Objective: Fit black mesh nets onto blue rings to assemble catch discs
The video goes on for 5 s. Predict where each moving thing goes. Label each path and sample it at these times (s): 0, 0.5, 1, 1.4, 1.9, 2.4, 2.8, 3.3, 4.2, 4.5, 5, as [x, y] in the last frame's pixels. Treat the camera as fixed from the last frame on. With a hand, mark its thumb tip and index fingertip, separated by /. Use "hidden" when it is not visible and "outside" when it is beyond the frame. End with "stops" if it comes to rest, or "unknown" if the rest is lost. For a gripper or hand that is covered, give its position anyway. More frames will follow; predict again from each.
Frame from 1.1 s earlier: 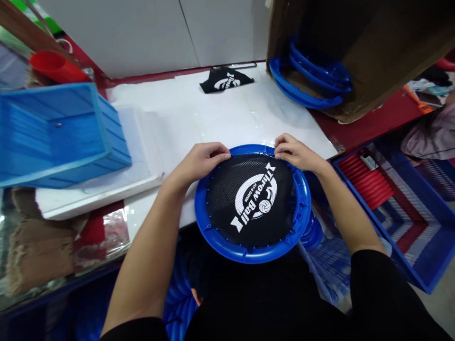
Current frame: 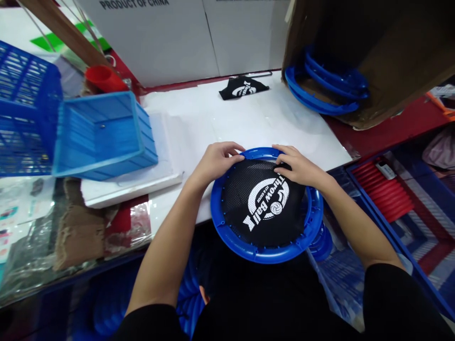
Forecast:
blue ring with black Throw Ball mesh net: [267, 205] [268, 204] [265, 202] [265, 202] [268, 210] [266, 214] [265, 214] [265, 215] [263, 213] [265, 214] [267, 216]
left hand: [244, 157]/[246, 154] [244, 156]/[245, 152] [245, 152]/[247, 148] [245, 153]/[246, 151] [263, 175]/[261, 171] [248, 162]/[250, 165] [247, 159]/[251, 163] [246, 160]/[252, 152] [259, 175]/[259, 171] [259, 175]/[260, 170] [259, 165]/[260, 168]
right hand: [276, 170]/[276, 169] [276, 167]/[279, 166] [277, 165]/[280, 164] [277, 164]/[281, 163] [276, 160]/[277, 163] [275, 157]/[277, 164] [275, 157]/[276, 164] [275, 159]/[275, 165] [272, 172]/[257, 170] [269, 174]/[254, 172] [266, 164]/[265, 166]

